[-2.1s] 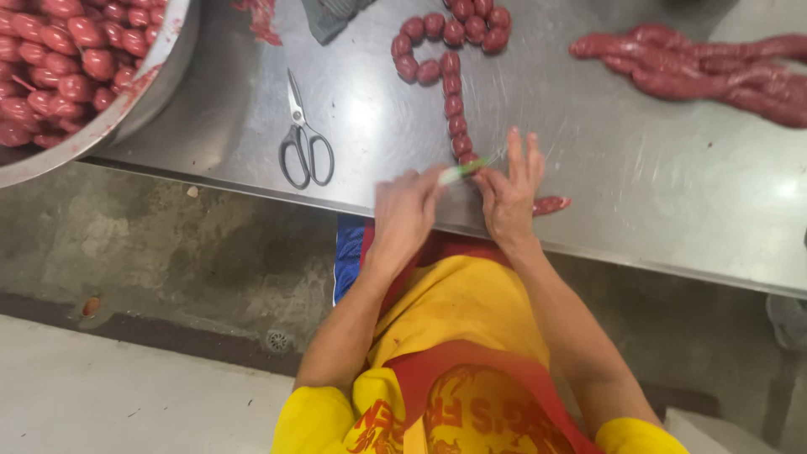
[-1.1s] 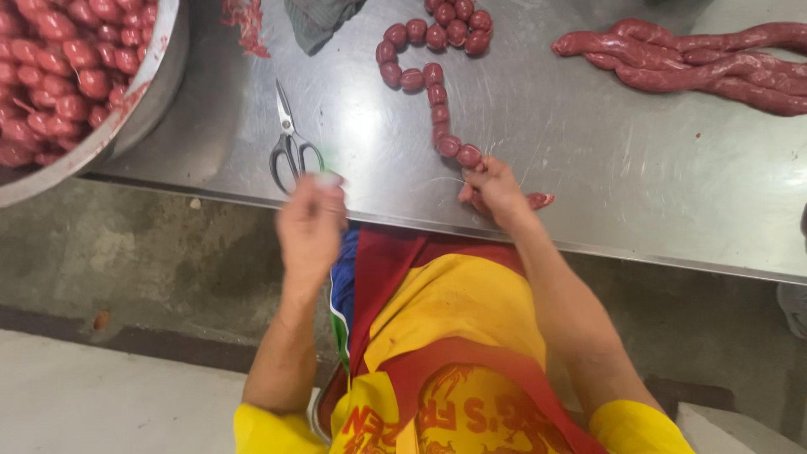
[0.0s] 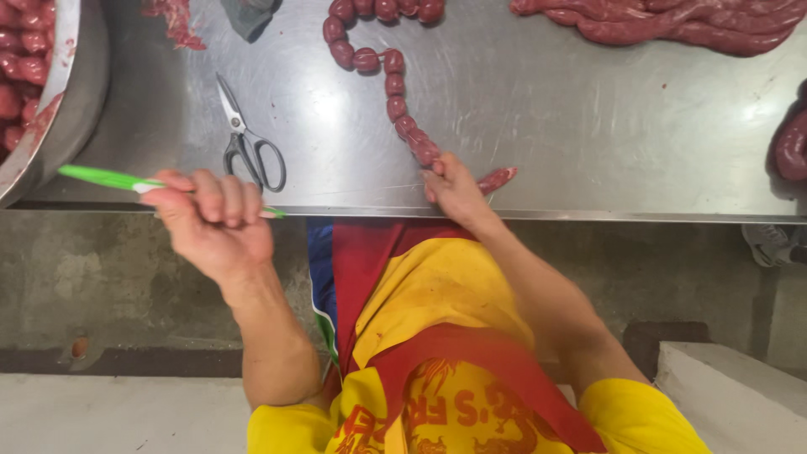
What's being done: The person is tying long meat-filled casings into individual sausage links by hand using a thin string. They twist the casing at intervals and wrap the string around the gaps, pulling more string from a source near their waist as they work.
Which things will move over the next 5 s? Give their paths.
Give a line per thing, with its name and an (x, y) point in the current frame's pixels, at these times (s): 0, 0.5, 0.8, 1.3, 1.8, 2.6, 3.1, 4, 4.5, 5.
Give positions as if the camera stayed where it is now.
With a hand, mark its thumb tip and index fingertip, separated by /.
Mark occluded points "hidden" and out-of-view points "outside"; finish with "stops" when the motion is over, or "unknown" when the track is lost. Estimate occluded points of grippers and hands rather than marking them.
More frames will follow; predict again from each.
black-handled scissors: (243, 139) (243, 139) (211, 146) (346, 223) (396, 215) (203, 147) (219, 173) (216, 130) stops
green and white string needle: (158, 189) (255, 171) stops
long chain of tied sausage links: (392, 62) (383, 56) (369, 47) (369, 44) (367, 47) (365, 58) (319, 71) outside stops
short sausage piece: (492, 182) (441, 203) (432, 195) (437, 192) (433, 194) (414, 196) (414, 196) (481, 168) (447, 154) (443, 156)
left hand: (177, 192)/(217, 199) (277, 158)/(251, 144) (237, 175)/(189, 150) (359, 249)/(369, 207) (400, 251)/(411, 214) (251, 180)/(214, 149) (266, 188)/(242, 171) (445, 165)/(461, 144) (506, 186)/(514, 167) (519, 183)/(500, 182)
right hand: (426, 172)/(437, 171) (424, 170)/(426, 165) (422, 154)/(411, 158) (430, 166)/(420, 160) (430, 172)/(415, 160) (396, 103)/(405, 86) (273, 24)/(289, 38) (497, 184)/(505, 169) (519, 184)/(518, 179) (534, 177)/(529, 175)

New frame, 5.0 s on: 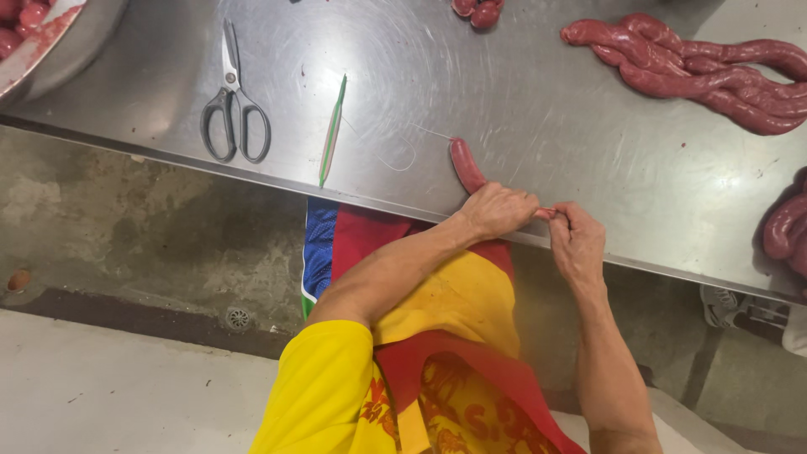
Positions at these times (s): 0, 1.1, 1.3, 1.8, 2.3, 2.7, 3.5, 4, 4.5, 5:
green and white string needle: (333, 131) (544, 161) (425, 99) (391, 228) (473, 297) (437, 224) (456, 130) (453, 183) (482, 199) (472, 223)
short sausage piece: (472, 174) (475, 171) (476, 170) (477, 158) (485, 164) (484, 166) (469, 141) (487, 160) stops
left hand: (540, 215)/(521, 211) (505, 184)/(521, 147) (422, 124)/(424, 112) (388, 235)/(384, 233) (471, 296)/(482, 287) (451, 225)/(458, 221) (462, 140)/(452, 134) (466, 191)/(466, 200) (479, 209)/(474, 207) (479, 240)/(476, 245)
right hand: (558, 214)/(553, 211) (480, 150)/(478, 136) (493, 115)/(482, 115) (475, 172)/(484, 151) (473, 177)/(491, 171) (471, 170)/(479, 169) (467, 162)/(472, 118) (496, 174)/(511, 147) (476, 183)/(496, 166) (487, 173)/(497, 169)

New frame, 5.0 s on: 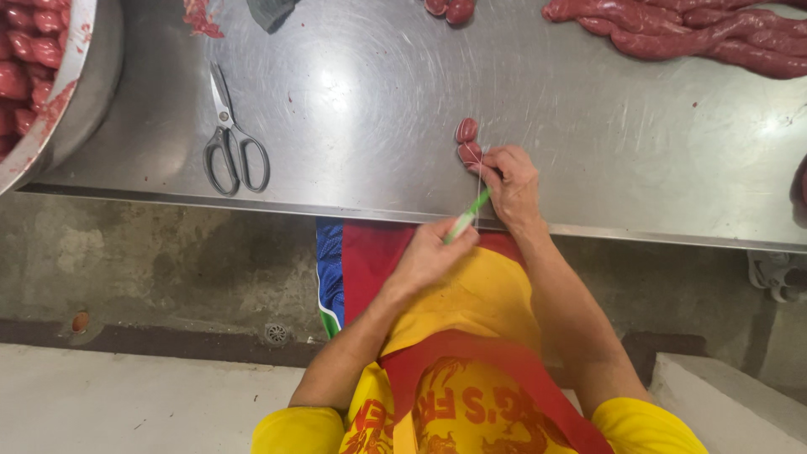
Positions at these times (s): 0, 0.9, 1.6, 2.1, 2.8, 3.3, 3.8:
green and white string needle: (463, 222) (497, 183) (444, 213) (465, 239) (398, 283) (472, 176) (246, 119)
short sausage piece: (472, 153) (485, 142) (477, 157) (479, 163) (482, 183) (473, 154) (458, 162)
left hand: (474, 236)/(473, 241) (499, 213)/(503, 205) (470, 210)/(480, 210) (470, 247)/(470, 236) (403, 297)/(399, 289) (447, 182)/(464, 156) (277, 128)/(289, 145)
right hand: (476, 167)/(485, 161) (518, 143)/(512, 142) (510, 181)/(513, 168) (515, 183)/(510, 190) (490, 208)/(486, 211) (486, 191)/(479, 182) (489, 180)/(483, 175)

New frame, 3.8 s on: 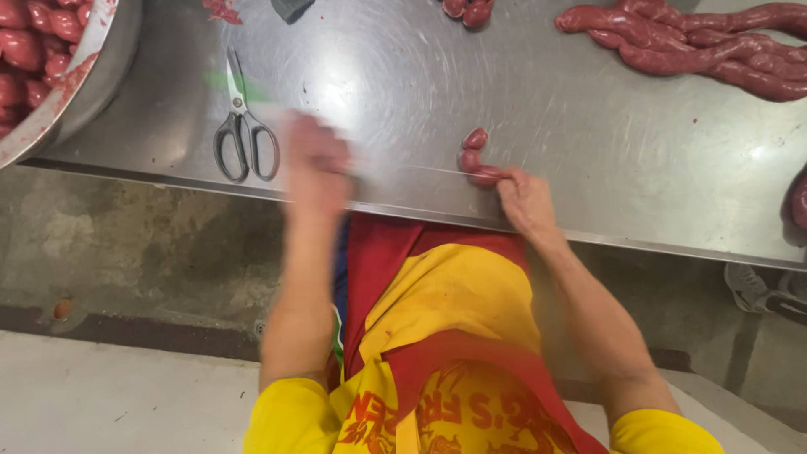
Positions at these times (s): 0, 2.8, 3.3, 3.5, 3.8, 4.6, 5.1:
green and white string needle: (271, 101) (307, 140) stops
short sausage piece: (473, 161) (445, 149) (445, 149) (445, 149) (477, 190) (495, 179) (495, 179)
long untied sausage casing: (687, 45) hidden hidden hidden (694, 69) (695, 203) outside

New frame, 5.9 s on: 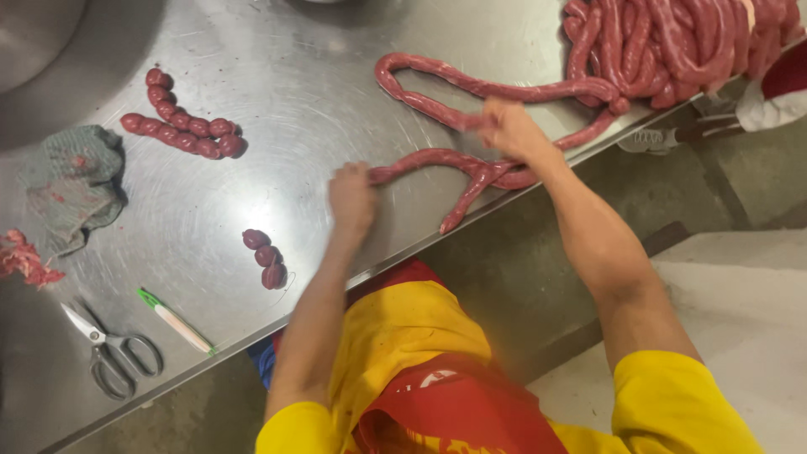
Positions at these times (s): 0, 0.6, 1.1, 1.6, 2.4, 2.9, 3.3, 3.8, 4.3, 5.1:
long untied sausage casing: (485, 132) (453, 128) (468, 120) (461, 150) (478, 147) (451, 155) (465, 149) (482, 137) (473, 134) (475, 134)
left hand: (368, 182)/(368, 169) (259, 191)/(249, 154) (357, 175)/(364, 156) (393, 239)/(382, 228) (386, 233)/(379, 227) (301, 243)/(304, 239) (294, 200)/(285, 174) (415, 182)/(408, 163) (401, 206)/(375, 184) (403, 202)/(371, 178)
right hand: (478, 136)/(488, 127) (480, 202)/(475, 170) (417, 188)/(406, 141) (436, 243)/(432, 208) (432, 225)/(444, 206) (395, 227)/(373, 198) (421, 208)/(417, 183) (433, 191)/(434, 184) (429, 188)/(425, 181) (431, 197)/(416, 183)

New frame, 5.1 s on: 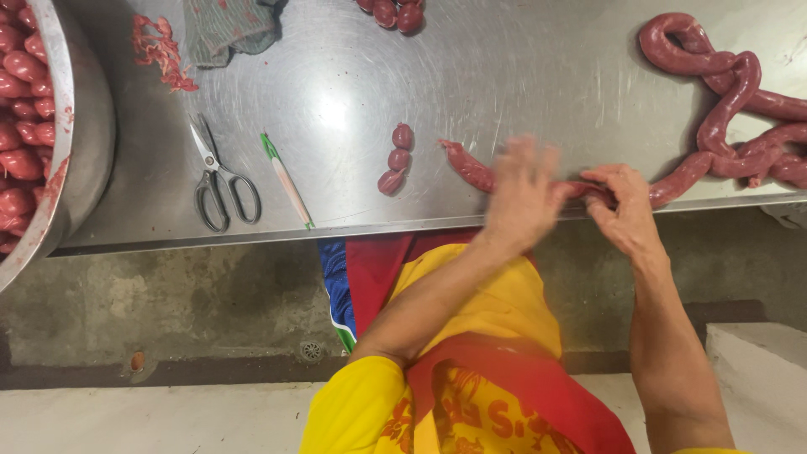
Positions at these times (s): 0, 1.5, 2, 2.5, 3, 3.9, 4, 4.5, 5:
green and white string needle: (288, 180) (288, 180) (288, 180) (288, 180) (288, 180) (288, 146) (376, 177) (342, 200) (267, 227)
short sausage piece: (398, 160) (398, 160) (398, 160) (398, 160) (398, 160) (398, 160) (398, 160) (398, 160) (424, 144)
long untied sausage casing: (697, 164) (707, 168) (677, 160) (687, 142) (680, 120) (656, 212) (656, 212) (676, 158) (679, 161)
left hand: (565, 190)/(549, 147) (449, 181)/(442, 173) (197, 62)/(215, 77) unknown
right hand: (591, 199)/(587, 177) (519, 196)/(520, 185) (510, 196)/(506, 184) (509, 178)/(508, 164) (509, 174)/(508, 155) (410, 208)/(397, 203) (448, 135)/(425, 144) (432, 163)/(451, 151) (474, 128)/(478, 135)

